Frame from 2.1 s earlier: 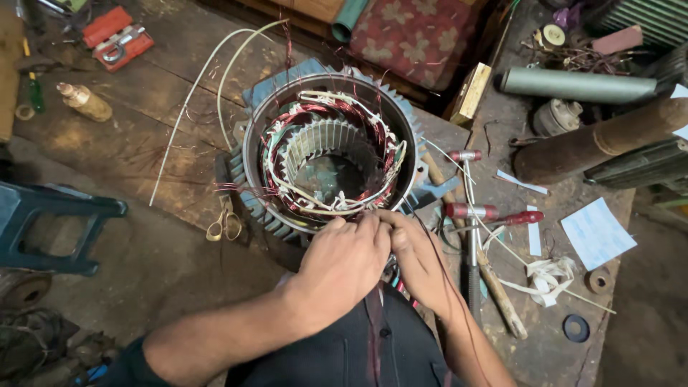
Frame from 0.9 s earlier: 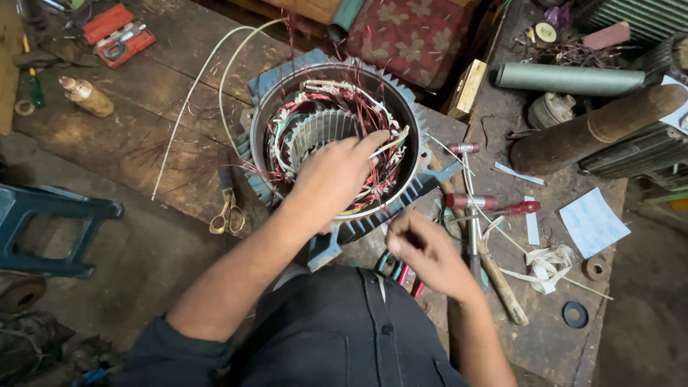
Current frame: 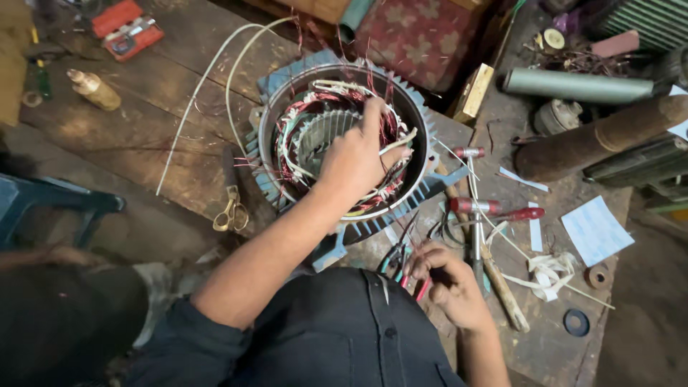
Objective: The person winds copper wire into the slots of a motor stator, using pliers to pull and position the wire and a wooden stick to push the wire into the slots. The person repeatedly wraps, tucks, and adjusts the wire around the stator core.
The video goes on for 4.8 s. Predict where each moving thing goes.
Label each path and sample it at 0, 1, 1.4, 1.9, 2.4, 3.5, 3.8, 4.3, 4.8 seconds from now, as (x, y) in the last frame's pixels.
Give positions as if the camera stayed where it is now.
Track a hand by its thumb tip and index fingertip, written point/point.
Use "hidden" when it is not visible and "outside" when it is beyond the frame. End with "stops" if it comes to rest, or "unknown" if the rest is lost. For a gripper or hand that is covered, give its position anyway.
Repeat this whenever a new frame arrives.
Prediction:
thin copper wire strands: (414, 256) (441, 241) (424, 268) (404, 220) (445, 257) (451, 229) (459, 233) (481, 238) (475, 256)
left hand: (407, 153)/(377, 103) (449, 174)/(437, 168) (407, 181)/(407, 150) (386, 177)/(379, 164) (383, 169)/(370, 151) (390, 211)/(389, 198) (390, 199)/(393, 180) (401, 203)/(397, 192) (402, 201)/(412, 183)
right hand: (417, 278)/(412, 271) (453, 261)/(430, 266) (451, 296)/(431, 283) (400, 249)/(406, 220) (498, 301)/(461, 288) (461, 247)/(444, 240) (472, 250)/(453, 239) (492, 255)/(468, 240) (496, 268)/(468, 263)

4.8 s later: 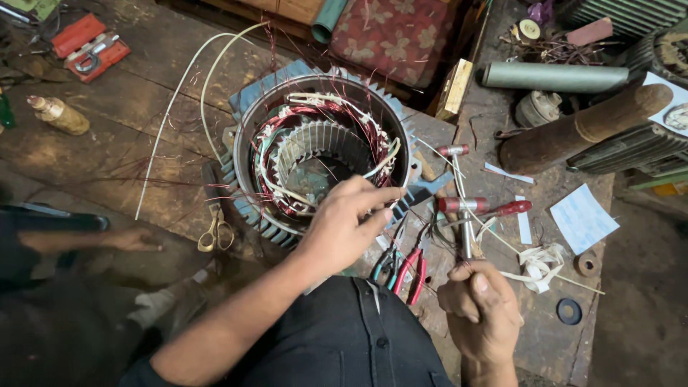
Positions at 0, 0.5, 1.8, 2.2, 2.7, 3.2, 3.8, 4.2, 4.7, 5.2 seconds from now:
thin copper wire strands: (464, 263) (463, 281) (438, 238) (407, 238) (423, 309) (453, 259) (447, 234) (506, 278) (542, 268) (535, 280)
left hand: (387, 214)/(396, 196) (368, 268)/(386, 264) (379, 241)/(371, 225) (370, 227)/(365, 226) (382, 269)/(380, 262) (380, 207)/(392, 193) (389, 166)/(382, 160) (386, 203)/(365, 168) (373, 222)/(371, 197) (387, 200)/(384, 190)
right hand: (486, 275)/(459, 271) (505, 278)/(479, 269) (464, 258)/(446, 246) (427, 257)/(416, 244) (472, 349)/(449, 347) (478, 284)/(484, 243) (485, 261)/(454, 212) (568, 311)/(525, 291) (592, 312)/(563, 288) (570, 324)/(528, 305)

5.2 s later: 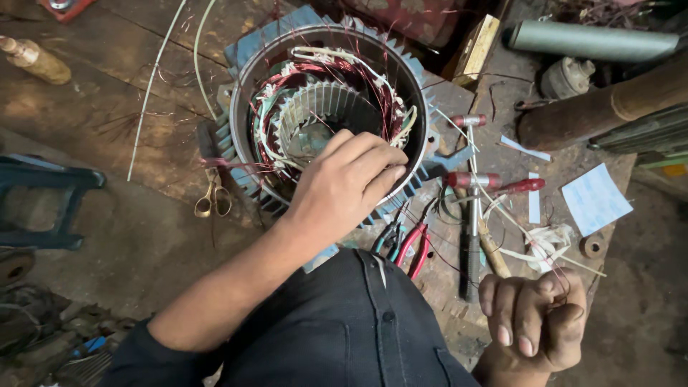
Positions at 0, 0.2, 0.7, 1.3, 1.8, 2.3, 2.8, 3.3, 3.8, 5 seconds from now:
thin copper wire strands: (554, 269) (546, 274) (426, 315) (409, 197) (422, 211) (422, 203) (422, 192) (423, 202) (435, 204) (568, 300)
left hand: (401, 174)/(399, 164) (400, 188)/(403, 164) (389, 196)/(387, 179) (385, 207)/(378, 190) (382, 203)/(373, 187) (386, 209)/(383, 188) (413, 213)/(411, 162) (407, 223)/(404, 173) (398, 178)/(410, 161) (387, 142)/(389, 138)
right hand: (586, 317)/(543, 294) (578, 324)/(537, 303) (470, 379)/(440, 352) (416, 207)/(416, 183) (439, 214)/(439, 211) (433, 209)/(431, 203) (427, 196)/(423, 182) (434, 208)/(427, 198) (445, 209)/(438, 199) (584, 279)/(639, 252)

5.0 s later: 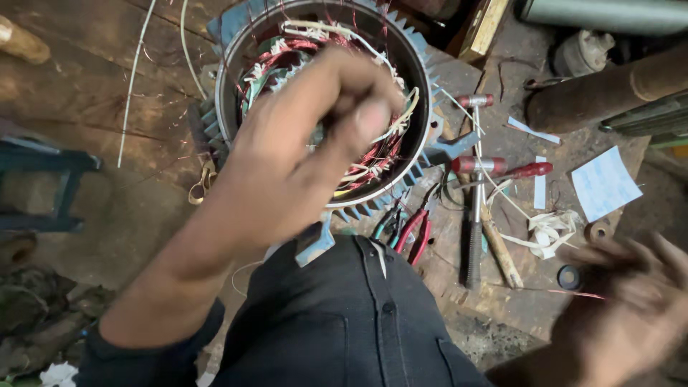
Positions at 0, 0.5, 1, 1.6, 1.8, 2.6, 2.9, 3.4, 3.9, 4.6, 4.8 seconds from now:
thin copper wire strands: (575, 292) (429, 180) (546, 144) (480, 228) (470, 243) (432, 179) (434, 188) (436, 180) (408, 171) (411, 238) (406, 156)
left hand: (382, 127)/(385, 122) (455, 57)/outside (368, 185)/(369, 154) (377, 142)/(390, 122) (369, 183)/(370, 163) (431, 160)/(455, 129) (388, 143)/(410, 119) (382, 172)/(402, 153) (388, 164)/(394, 149) (395, 151)/(391, 137) (397, 159)/(396, 144)
right hand: (594, 272)/(656, 243) (394, 203)/(417, 161) (550, 167)/(530, 166) (496, 218)/(458, 183) (482, 243)/(457, 196) (391, 254)/(402, 221) (437, 216)/(449, 200) (405, 181)/(421, 162) (401, 185)/(407, 184) (388, 318)/(379, 313) (428, 317)/(419, 286)

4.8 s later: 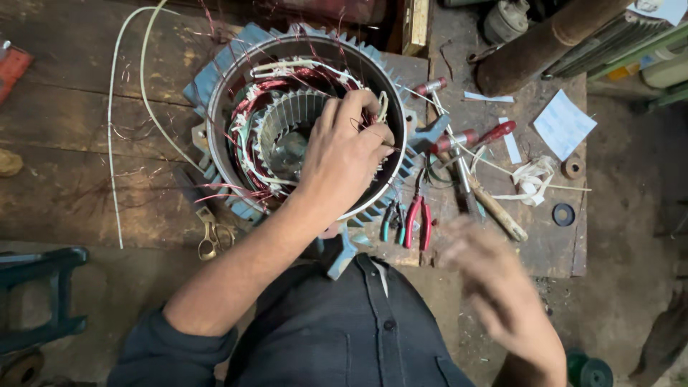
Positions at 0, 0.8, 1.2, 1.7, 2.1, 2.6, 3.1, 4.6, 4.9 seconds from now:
thin copper wire strands: (396, 148) (422, 142) (417, 159) (435, 178) (442, 194) (416, 147) (391, 145) (423, 172) (443, 171)
left hand: (388, 153)/(384, 141) (381, 149)/(387, 144) (382, 152)/(385, 146) (399, 116)/(392, 110) (378, 100)/(374, 110) (383, 139)/(383, 112) (384, 151)/(378, 108) (365, 161)/(355, 136) (376, 136)/(365, 134)
right hand: (461, 280)/(444, 255) (429, 153)/(416, 140) (428, 167)/(419, 162) (444, 178)/(438, 169) (447, 213)/(442, 202) (427, 157)/(418, 141) (398, 160)/(399, 152) (416, 195)/(417, 157) (444, 207)/(456, 164)

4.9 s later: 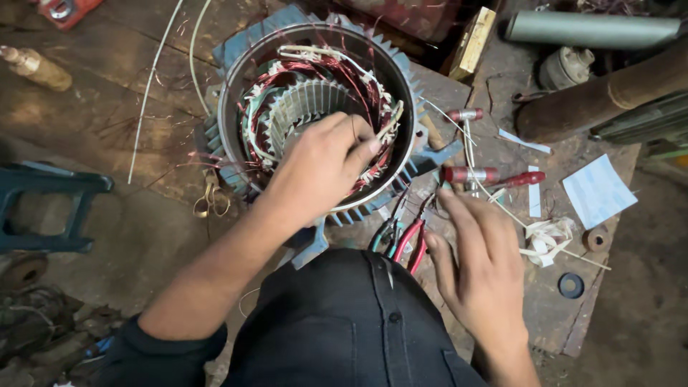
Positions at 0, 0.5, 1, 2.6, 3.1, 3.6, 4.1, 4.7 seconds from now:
thin copper wire strands: (432, 199) (404, 183) (400, 174) (409, 192) (409, 192) (409, 192) (403, 189) (412, 184)
left hand: (374, 145)/(365, 141) (392, 170)/(395, 157) (374, 174)/(377, 160) (356, 131)/(355, 113) (344, 57)/(330, 37) outside (359, 141)/(373, 128) (361, 177)/(350, 175)
right hand: (424, 237)/(446, 196) (385, 190)/(394, 169) (400, 177)/(411, 154) (396, 164)/(397, 145) (408, 160)/(399, 145) (406, 166)/(393, 141) (411, 221)/(419, 197) (427, 137)/(432, 128)

